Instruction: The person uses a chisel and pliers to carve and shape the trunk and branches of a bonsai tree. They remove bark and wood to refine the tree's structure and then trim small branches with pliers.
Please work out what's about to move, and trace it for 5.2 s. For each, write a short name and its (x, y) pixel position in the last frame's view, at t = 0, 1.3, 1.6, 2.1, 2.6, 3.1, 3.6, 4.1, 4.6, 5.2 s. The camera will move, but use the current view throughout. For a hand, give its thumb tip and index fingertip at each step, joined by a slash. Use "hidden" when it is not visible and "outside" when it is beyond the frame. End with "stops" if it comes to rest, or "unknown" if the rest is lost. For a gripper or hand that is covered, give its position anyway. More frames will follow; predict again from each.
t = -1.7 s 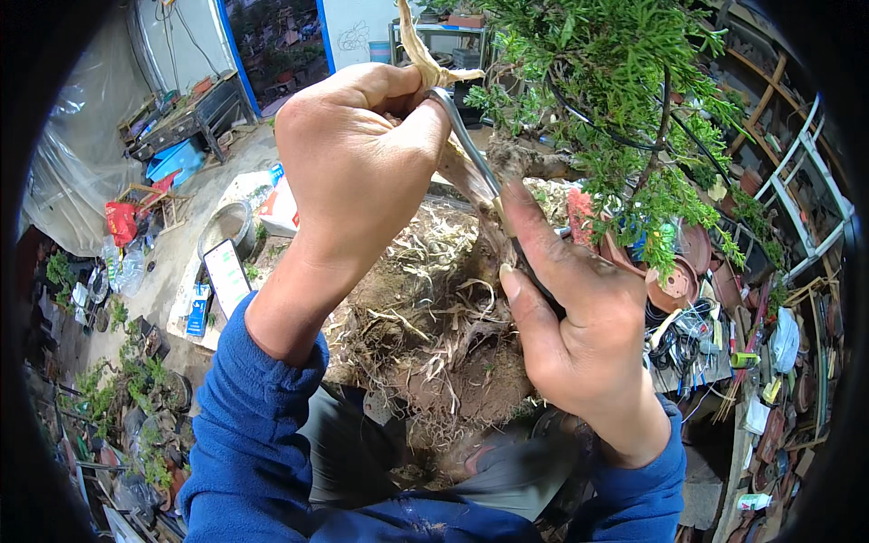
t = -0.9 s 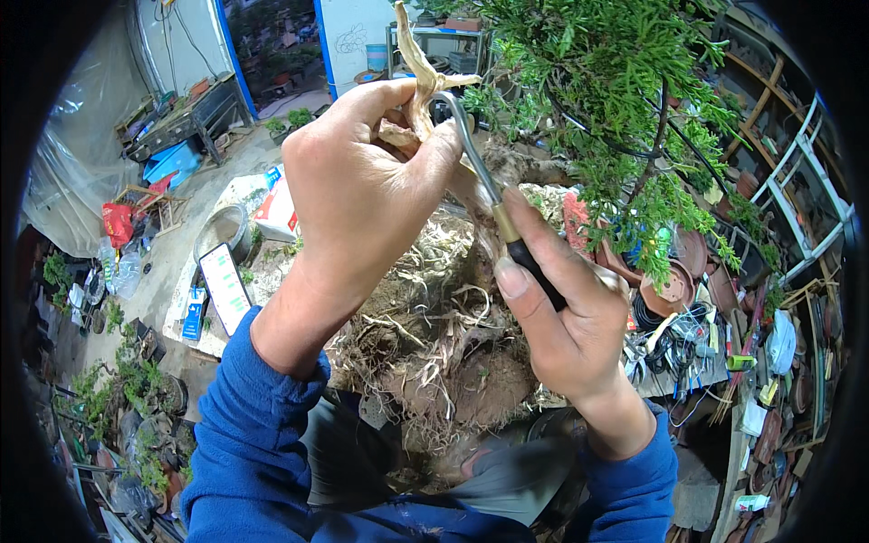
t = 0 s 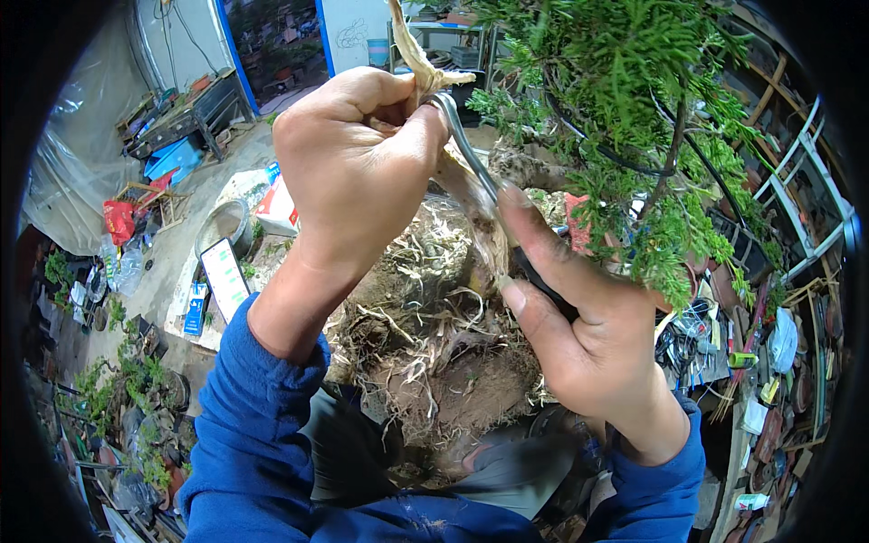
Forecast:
hooked carving chisel with black handle: (504, 213) (509, 217) (516, 213) (508, 216) (535, 214) (571, 271) (511, 218) (522, 219) (550, 238) (540, 254)
left hand: (430, 103)/(424, 92) (451, 129)/(420, 87) (447, 120)/(422, 82) (442, 113)/(421, 85) (443, 112)/(426, 91) (489, 167)/(427, 80) (446, 122)/(419, 84) (432, 109)/(428, 93) (464, 130)/(437, 91) (471, 166)/(400, 55)
right hand: (521, 288)/(501, 197) (510, 277)/(516, 196) (514, 274)/(522, 196) (505, 275)/(510, 197) (548, 288)/(535, 195) (571, 321)/(573, 271) (512, 279)/(515, 202) (547, 291)/(515, 203) (574, 317)/(557, 233) (535, 315)/(538, 299)

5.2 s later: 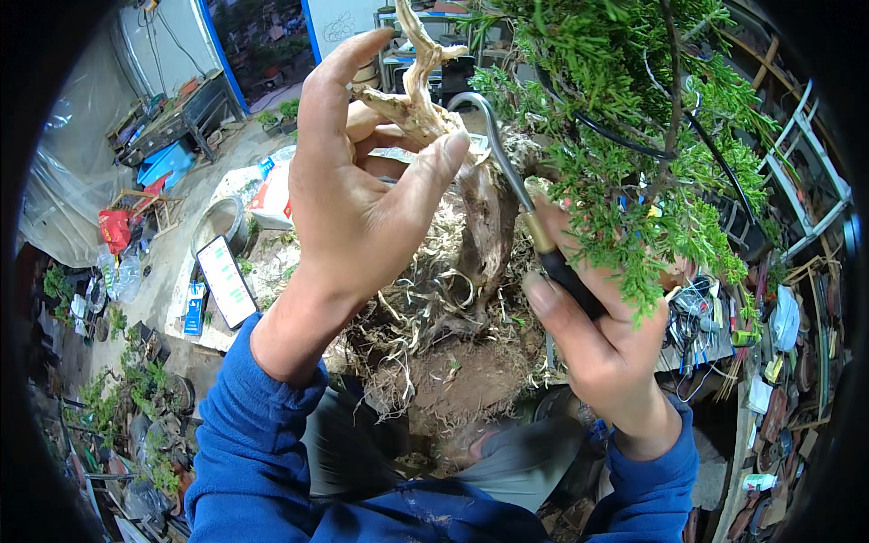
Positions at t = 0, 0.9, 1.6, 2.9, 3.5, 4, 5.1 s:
hooked carving chisel with black handle: (536, 229) (536, 196) (571, 251) (530, 210) (569, 239) (542, 224) (582, 248)
left hand: (461, 143)/(384, 37) (435, 99)/(438, 85) (468, 136)/(438, 80) (452, 118)/(442, 109) (468, 145)/(443, 93) (455, 161)/(430, 81) (475, 151)/(450, 105)
right hand: (534, 292)/(536, 276) (579, 272)/(539, 192) (581, 319)/(576, 258) (561, 269)/(546, 222) (603, 310)/(608, 307) (564, 275)/(558, 231) (617, 313)/(614, 298)

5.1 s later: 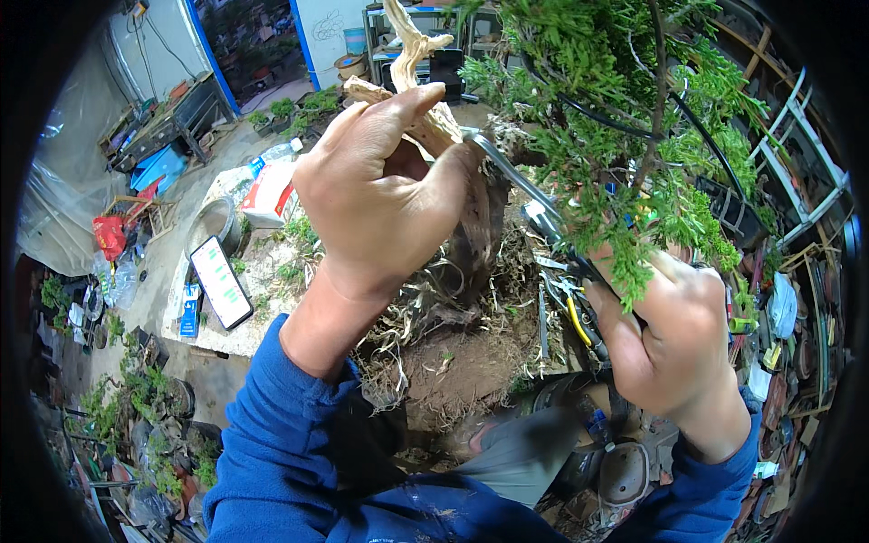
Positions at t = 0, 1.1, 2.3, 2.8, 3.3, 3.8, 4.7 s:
hooked carving chisel with black handle: (570, 235) (536, 204) (563, 230) (528, 209) (538, 211) (566, 313) (543, 218)
left hand: (458, 140)/(432, 95) (442, 123)/(437, 111) (384, 189)/(375, 185) (440, 142)/(440, 96) (461, 124)/(446, 107) (482, 218)/(430, 102) (468, 146)/(455, 94)
right hand: (608, 300)/(604, 284) (578, 285)/(576, 273) (585, 296)/(581, 245) (568, 279)/(540, 224) (621, 322)/(554, 224) (594, 386)/(589, 310) (560, 269)/(542, 209)

